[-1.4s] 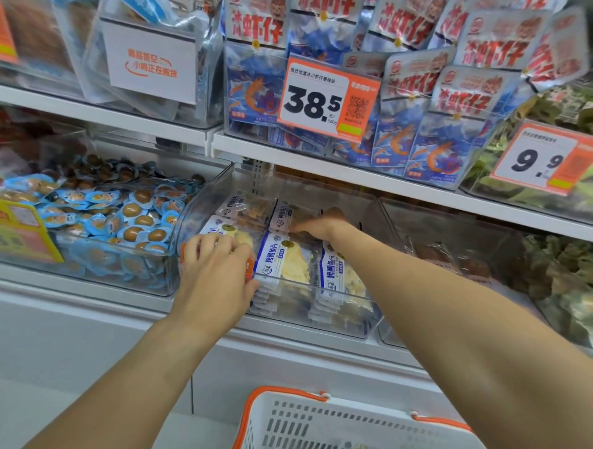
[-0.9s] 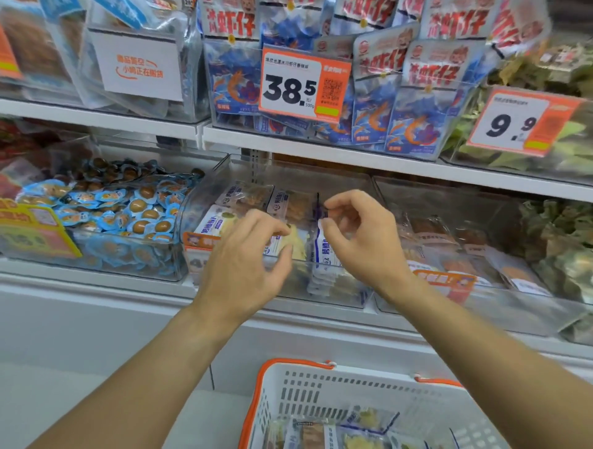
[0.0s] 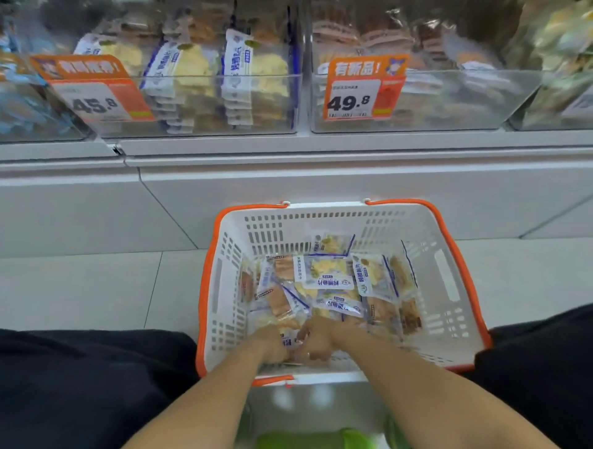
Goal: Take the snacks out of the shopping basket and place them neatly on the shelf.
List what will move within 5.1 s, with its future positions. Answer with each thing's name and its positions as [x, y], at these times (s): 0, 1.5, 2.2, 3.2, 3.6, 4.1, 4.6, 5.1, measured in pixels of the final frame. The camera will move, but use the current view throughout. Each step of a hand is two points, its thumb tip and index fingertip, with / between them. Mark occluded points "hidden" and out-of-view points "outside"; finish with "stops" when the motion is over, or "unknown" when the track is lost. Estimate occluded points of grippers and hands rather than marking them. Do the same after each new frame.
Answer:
white-and-blue fish fillet packet: [289, 335] [282, 124] [203, 29] [264, 88] [264, 84] [254, 63] stops
left hand: [291, 355]/[279, 341] [248, 122]/[259, 111] [202, 50]/outside [284, 45]/[271, 38] [277, 35]/[270, 13] [285, 227]/[290, 226] [310, 346]/[295, 322] [314, 337]/[303, 330]
right hand: [297, 357]/[304, 342] [305, 138]/[288, 131] [240, 100]/[245, 45] [303, 83]/[289, 49] [305, 84]/[287, 46] [319, 213]/[308, 212] [340, 351]/[345, 334] [331, 326]/[335, 325]

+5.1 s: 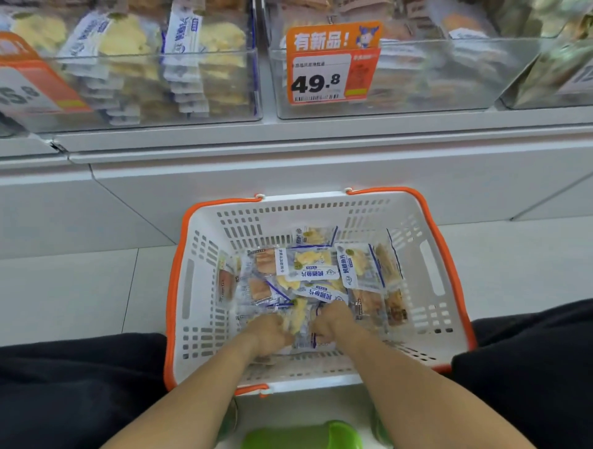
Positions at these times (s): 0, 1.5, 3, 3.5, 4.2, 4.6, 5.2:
white-and-blue fish fillet packet: [298, 319] outside [206, 36] stops
clear packet of sliced orange squid: [269, 261] [269, 261] [269, 261] [269, 261] [280, 270] [291, 259] [292, 169]
left hand: [296, 335]/[286, 327] outside [199, 79]/[210, 96] [258, 293]/[267, 296] [269, 276]/[270, 270] [271, 242]/[268, 246] [281, 177]/[284, 186]
right hand: [313, 322]/[318, 322] [215, 41]/outside [293, 131]/[281, 125] [338, 283]/[334, 266] [293, 269]/[295, 251] [305, 246]/[297, 246] [323, 176]/[331, 173]

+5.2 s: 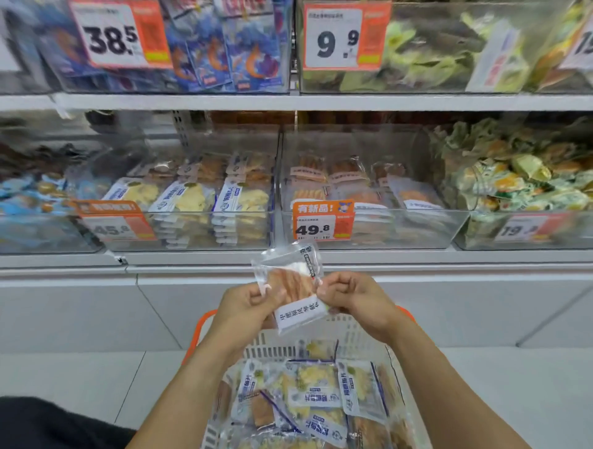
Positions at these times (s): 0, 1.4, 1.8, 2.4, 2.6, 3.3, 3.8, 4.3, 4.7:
clear packet of sliced orange squid: [292, 287] [355, 193] [367, 194] stops
clear packet of orange-brown squid: [259, 410] [259, 410] [259, 410] [259, 410] [259, 410] [275, 374] [346, 266] [427, 169] [398, 188]
left hand: [283, 293]/[285, 300] [306, 216]/[299, 196] [299, 209]/[287, 189] [255, 430]/[245, 413] [263, 412]/[237, 407] [275, 354]/[264, 340] [333, 276]/[334, 274] [329, 217]/[311, 179] [325, 225]/[305, 185]
right hand: [315, 294]/[321, 292] [360, 194]/[356, 202] [361, 202]/[366, 209] outside/[309, 447] outside/[297, 441] [291, 370]/[294, 367] [346, 293]/[365, 269] [436, 186]/[441, 161] [398, 185]/[398, 184]

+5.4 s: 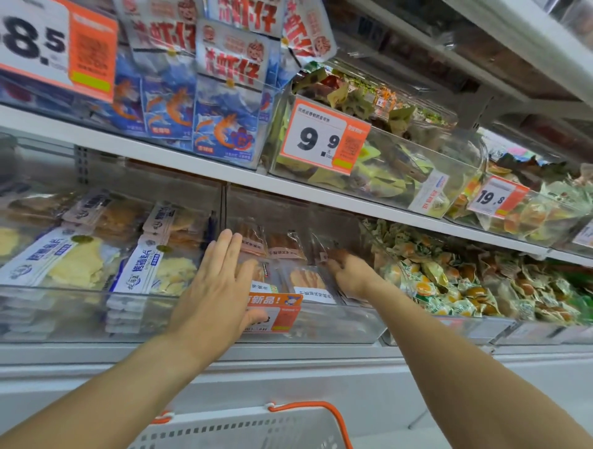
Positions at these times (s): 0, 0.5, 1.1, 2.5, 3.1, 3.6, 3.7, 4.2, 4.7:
white-and-blue fish fillet packet: hidden hidden hidden outside [214, 437] [133, 353] [119, 332] [95, 230] outside
left hand: [261, 324]/[239, 280] [290, 342]/[291, 330] outside outside [222, 400]/[217, 414] [136, 304]/[146, 300] [120, 281]/[123, 290] outside outside
right hand: [329, 258]/[329, 252] [329, 399]/[321, 391] outside outside [241, 424]/[242, 422] [136, 377]/[177, 314] [117, 372]/[174, 282] [102, 242]/[155, 209] outside/[39, 258]

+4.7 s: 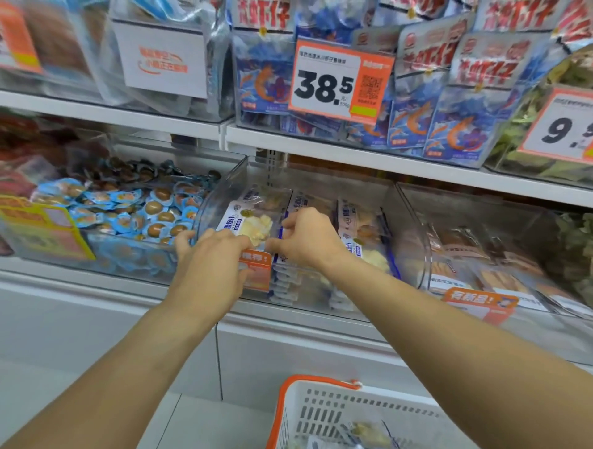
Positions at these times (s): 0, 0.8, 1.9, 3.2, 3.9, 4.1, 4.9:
white-and-blue fish fillet packet: outside outside outside [401, 394] [386, 269] [335, 218] [272, 199]
left hand: [257, 265]/[253, 247] [343, 274]/[345, 277] outside [401, 410]/[396, 386] [311, 267]/[306, 243] [251, 280]/[249, 244] [246, 254]/[241, 244]
right hand: [262, 242]/[289, 246] [380, 325]/[380, 316] outside [433, 427]/[437, 387] [403, 301]/[415, 264] [346, 239]/[362, 210] [271, 202]/[287, 207]

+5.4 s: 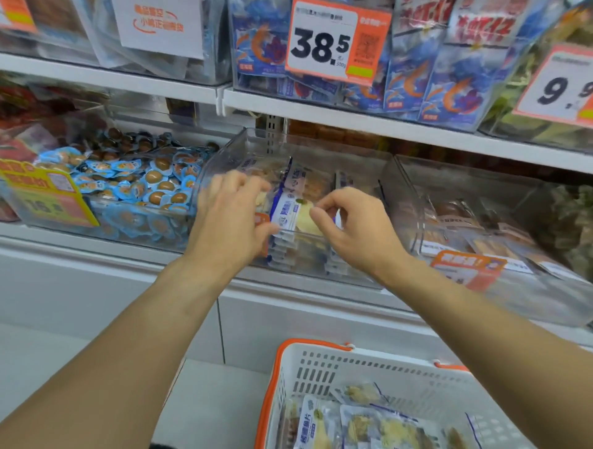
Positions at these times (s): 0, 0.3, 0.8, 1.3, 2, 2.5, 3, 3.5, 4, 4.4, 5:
white-and-blue fish fillet packet: outside outside outside outside [375, 373] [412, 278] [357, 225] [366, 228] [353, 222] [353, 222] hidden
left hand: [277, 222]/[269, 192] [353, 301]/[357, 304] outside/[288, 423] outside [373, 386]/[358, 386] [392, 271]/[397, 265] [353, 220]/[346, 206] [376, 222]/[360, 220] [366, 430]/[360, 431] outside/[373, 448] outside
right hand: [315, 208]/[319, 216] [361, 340]/[360, 347] outside outside [390, 412]/[387, 401] [435, 326]/[464, 292] [417, 264]/[412, 238] [434, 268]/[432, 240] outside outside outside

